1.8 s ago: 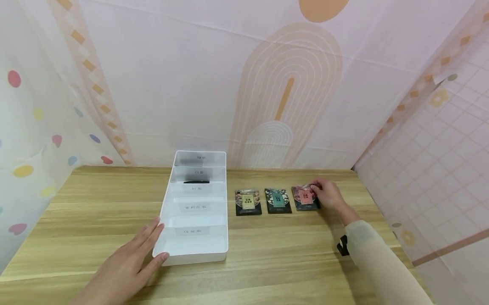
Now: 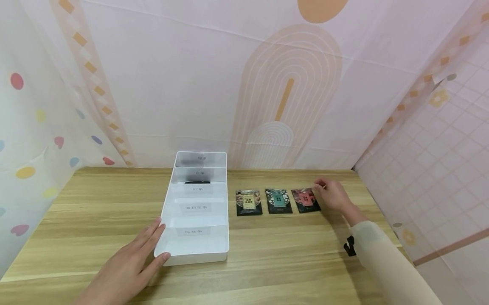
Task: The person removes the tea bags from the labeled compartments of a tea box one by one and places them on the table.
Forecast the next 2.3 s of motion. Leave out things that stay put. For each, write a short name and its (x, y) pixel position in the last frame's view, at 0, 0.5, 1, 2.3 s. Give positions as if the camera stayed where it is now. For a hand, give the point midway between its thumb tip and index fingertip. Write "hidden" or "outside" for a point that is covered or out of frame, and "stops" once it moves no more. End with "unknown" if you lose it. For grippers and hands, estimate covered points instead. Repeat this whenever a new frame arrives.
right hand: (303, 183) (299, 177) (287, 170) (232, 164)

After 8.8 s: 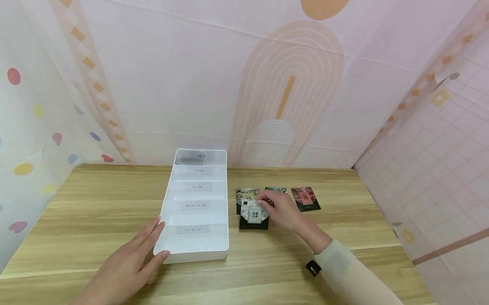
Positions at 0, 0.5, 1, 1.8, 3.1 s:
white and black tea bag: (254, 214) (253, 230) stops
right hand: (245, 202) (243, 215) (243, 218) (242, 218) (241, 195)

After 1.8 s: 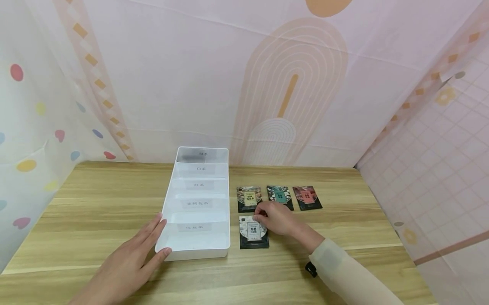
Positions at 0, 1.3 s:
right hand: (243, 217) (242, 194)

